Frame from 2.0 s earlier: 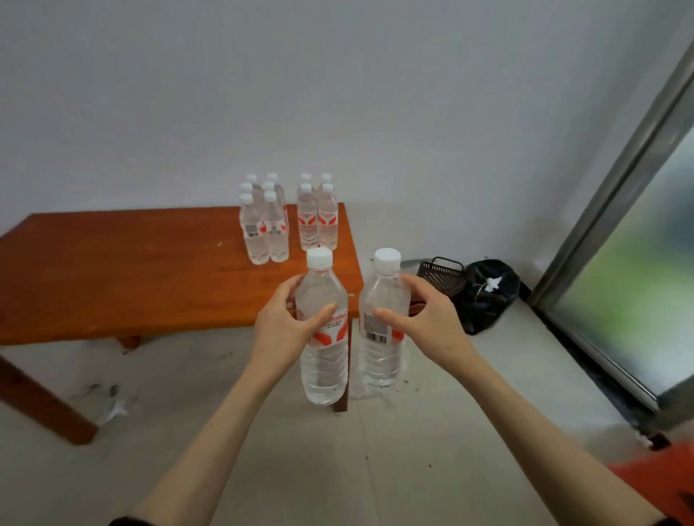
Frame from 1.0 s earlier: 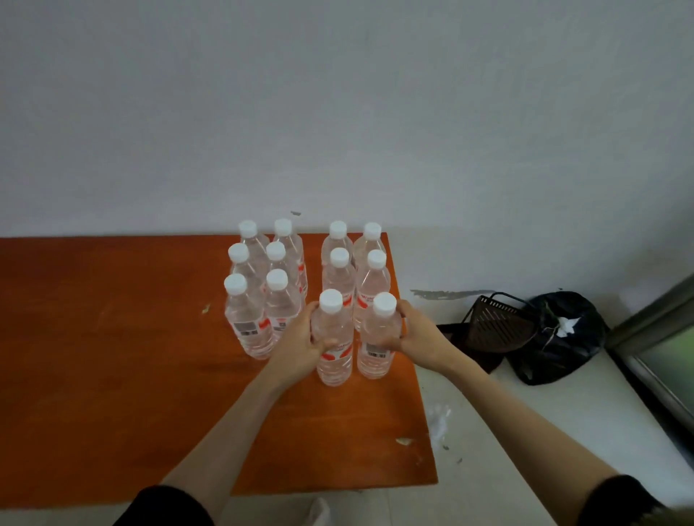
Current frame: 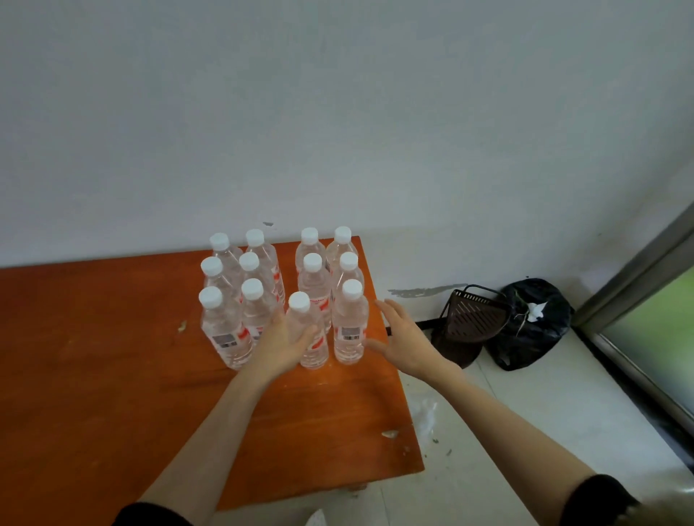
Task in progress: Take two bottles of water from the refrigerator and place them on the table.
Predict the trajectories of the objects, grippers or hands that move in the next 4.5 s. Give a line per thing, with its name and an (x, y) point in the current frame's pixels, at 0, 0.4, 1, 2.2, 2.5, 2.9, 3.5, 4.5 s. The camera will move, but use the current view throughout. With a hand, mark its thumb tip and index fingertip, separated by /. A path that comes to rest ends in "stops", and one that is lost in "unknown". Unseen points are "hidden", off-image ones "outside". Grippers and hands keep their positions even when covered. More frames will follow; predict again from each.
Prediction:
clear water bottle with red label: (307, 332) (309, 313) stops
left hand: (323, 320)/(300, 291) (436, 345)/(428, 266) unknown
right hand: (357, 335)/(373, 292) (469, 359)/(508, 279) unknown

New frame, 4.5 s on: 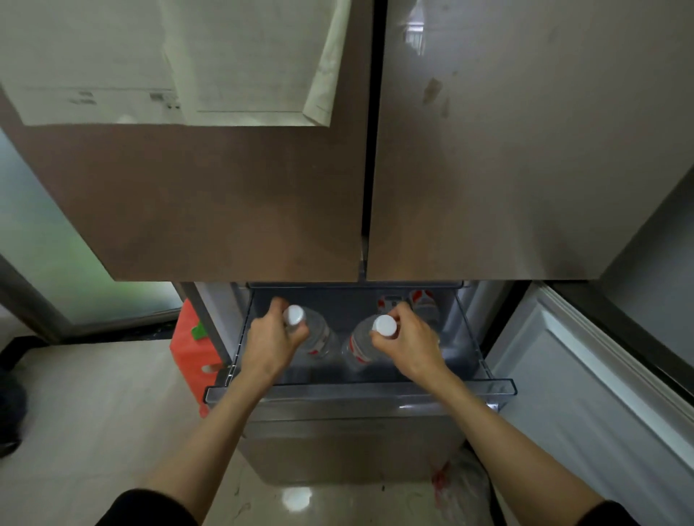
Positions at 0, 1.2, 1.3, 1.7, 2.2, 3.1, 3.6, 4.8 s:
clear water bottle with red label: (310, 332) (306, 341) (305, 341) (300, 343) outside hidden hidden hidden
clear water bottle with red label: (367, 341) (346, 342) (346, 343) (350, 344) (337, 487) hidden hidden hidden
left hand: (302, 321)/(287, 312) (321, 340)/(306, 314) (320, 338)/(305, 314) (319, 341)/(304, 304) (181, 405)/(158, 342) unknown
right hand: (372, 333)/(387, 321) (332, 350)/(347, 311) (330, 349)/(346, 313) (337, 348)/(346, 304) (290, 405)/(320, 301) unknown

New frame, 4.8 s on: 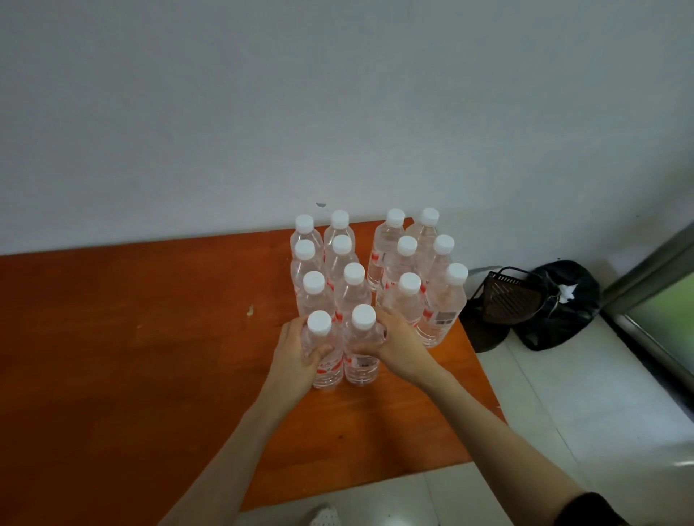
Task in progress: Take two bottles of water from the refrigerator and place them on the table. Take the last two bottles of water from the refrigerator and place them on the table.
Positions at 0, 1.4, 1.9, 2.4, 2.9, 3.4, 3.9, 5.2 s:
left hand: (332, 339)/(315, 309) outside unknown

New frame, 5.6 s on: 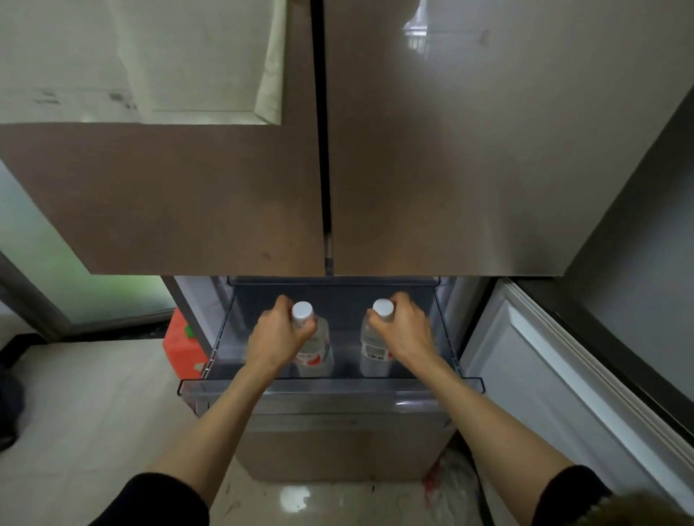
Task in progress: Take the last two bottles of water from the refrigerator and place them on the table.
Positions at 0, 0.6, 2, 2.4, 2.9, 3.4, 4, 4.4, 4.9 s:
clear water bottle with red label: (311, 342) (313, 341) (117, 483) outside hidden hidden hidden hidden hidden
clear water bottle with red label: (377, 339) (378, 337) (281, 415) outside hidden hidden hidden hidden hidden
left hand: (314, 316)/(296, 310) (324, 355)/(313, 312) (100, 474)/(43, 422) unknown
right hand: (369, 308)/(389, 304) (367, 346)/(379, 311) (242, 429)/(250, 350) outside unknown

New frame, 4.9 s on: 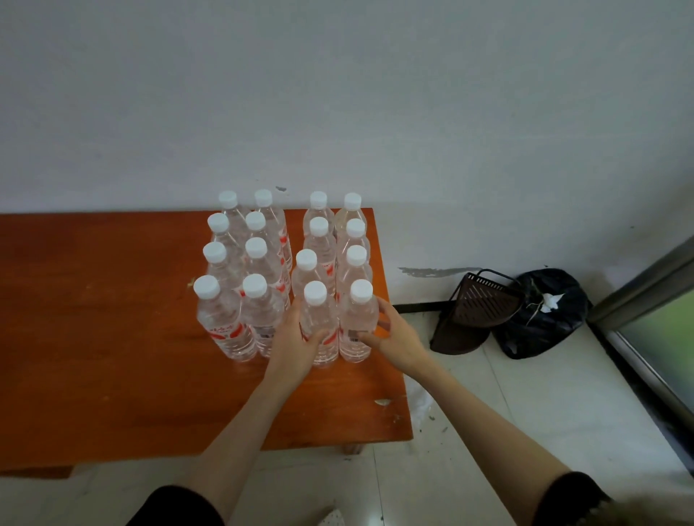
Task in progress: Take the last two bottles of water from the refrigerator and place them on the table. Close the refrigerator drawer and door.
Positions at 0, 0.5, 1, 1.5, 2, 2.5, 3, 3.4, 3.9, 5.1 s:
clear water bottle with red label: (358, 321) (351, 307) (351, 307) hidden hidden hidden hidden hidden hidden hidden
left hand: (333, 324)/(307, 281) (426, 413)/(409, 339) unknown
right hand: (349, 331)/(364, 294) (459, 430)/(484, 351) unknown

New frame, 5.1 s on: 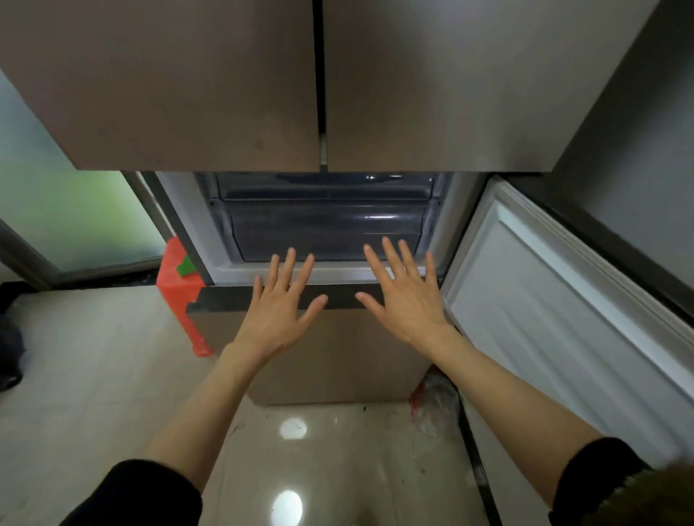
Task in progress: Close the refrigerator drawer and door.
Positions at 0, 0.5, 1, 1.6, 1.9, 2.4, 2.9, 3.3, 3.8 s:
brown refrigerator door with white lining: (575, 325) (575, 325) outside outside outside outside (294, 323) (307, 264) (288, 247)
left hand: (324, 295)/(310, 251) (448, 476)/(446, 381) outside outside outside outside/(51, 521) (42, 326)/(51, 264) (94, 238)/(88, 213) (113, 212)/(89, 153)
right hand: (357, 289)/(367, 239) outside/(620, 416) outside outside outside outside (159, 301)/(147, 251) (189, 244)/(187, 213) (204, 213)/(182, 144)

